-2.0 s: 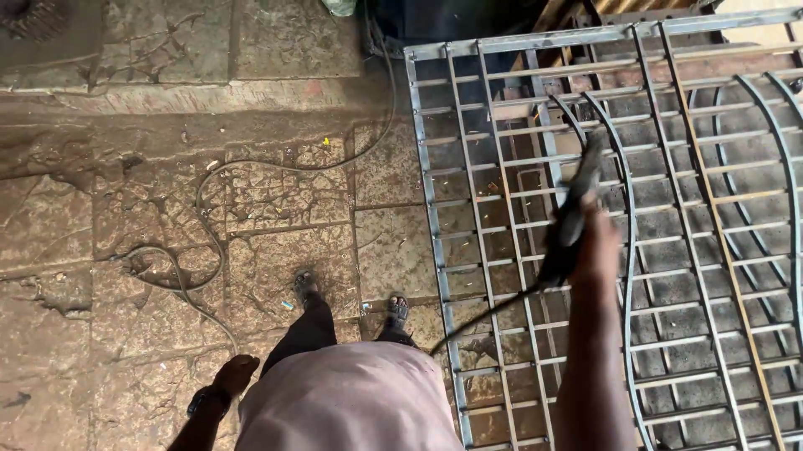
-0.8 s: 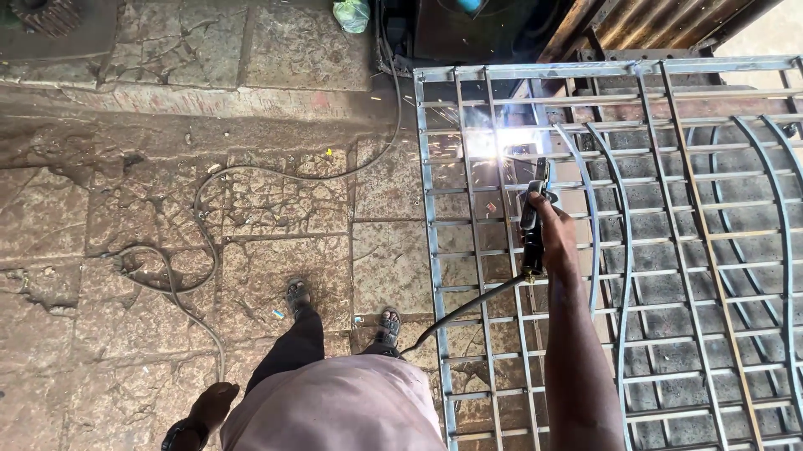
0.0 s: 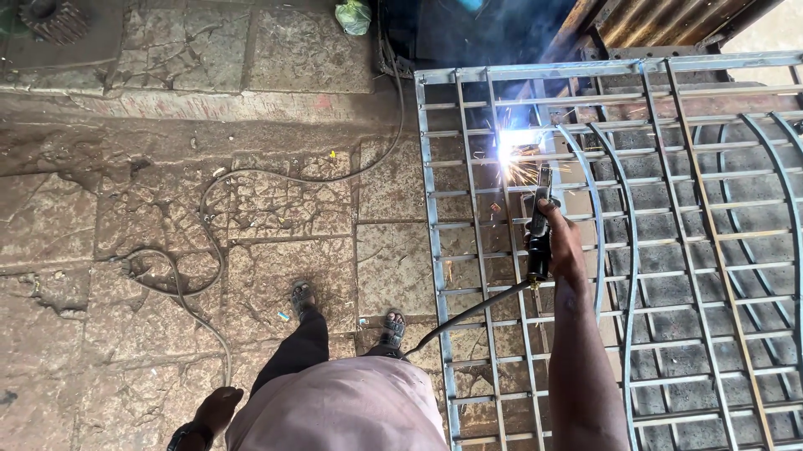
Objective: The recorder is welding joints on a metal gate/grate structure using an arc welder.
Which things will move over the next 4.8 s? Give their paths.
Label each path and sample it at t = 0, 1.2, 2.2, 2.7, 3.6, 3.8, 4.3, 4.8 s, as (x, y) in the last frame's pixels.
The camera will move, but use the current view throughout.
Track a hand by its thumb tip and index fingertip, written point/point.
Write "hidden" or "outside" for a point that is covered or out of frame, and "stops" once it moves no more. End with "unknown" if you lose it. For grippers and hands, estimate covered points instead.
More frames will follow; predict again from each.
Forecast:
black welding electrode holder with cable: (541, 228) (514, 220) (510, 221) (511, 219) (549, 148) (548, 146) (542, 157) (541, 154)
left hand: (245, 388)/(238, 388) (246, 390)/(239, 391) (251, 389)/(245, 390) (255, 390)/(249, 390) (263, 396)/(261, 400) (262, 412)/(256, 409) (265, 398)/(251, 397) (267, 402)/(255, 402)
right hand: (544, 206)/(536, 220) (509, 201)/(511, 209) (500, 206)/(507, 208) (498, 206)/(510, 207) (548, 119)/(541, 131) (547, 119)/(539, 135) (540, 130)/(535, 149) (557, 125)/(535, 135)

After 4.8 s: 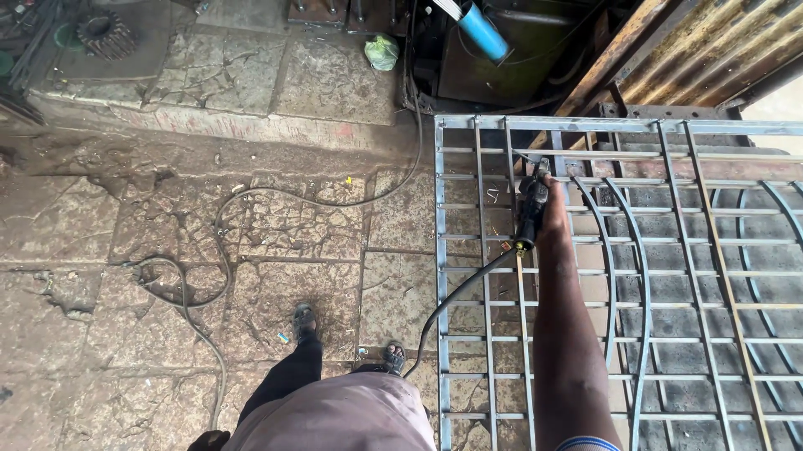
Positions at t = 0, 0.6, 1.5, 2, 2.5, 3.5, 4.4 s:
black welding electrode holder with cable: (532, 203) (525, 202) (520, 205) (520, 204) (522, 209) (512, 209) (498, 211)
right hand: (548, 177)/(528, 184) (527, 178)/(518, 184) (519, 183)/(518, 195) (523, 181)/(514, 194) (525, 186)/(517, 189) (509, 186)/(505, 199) (496, 187)/(498, 206)

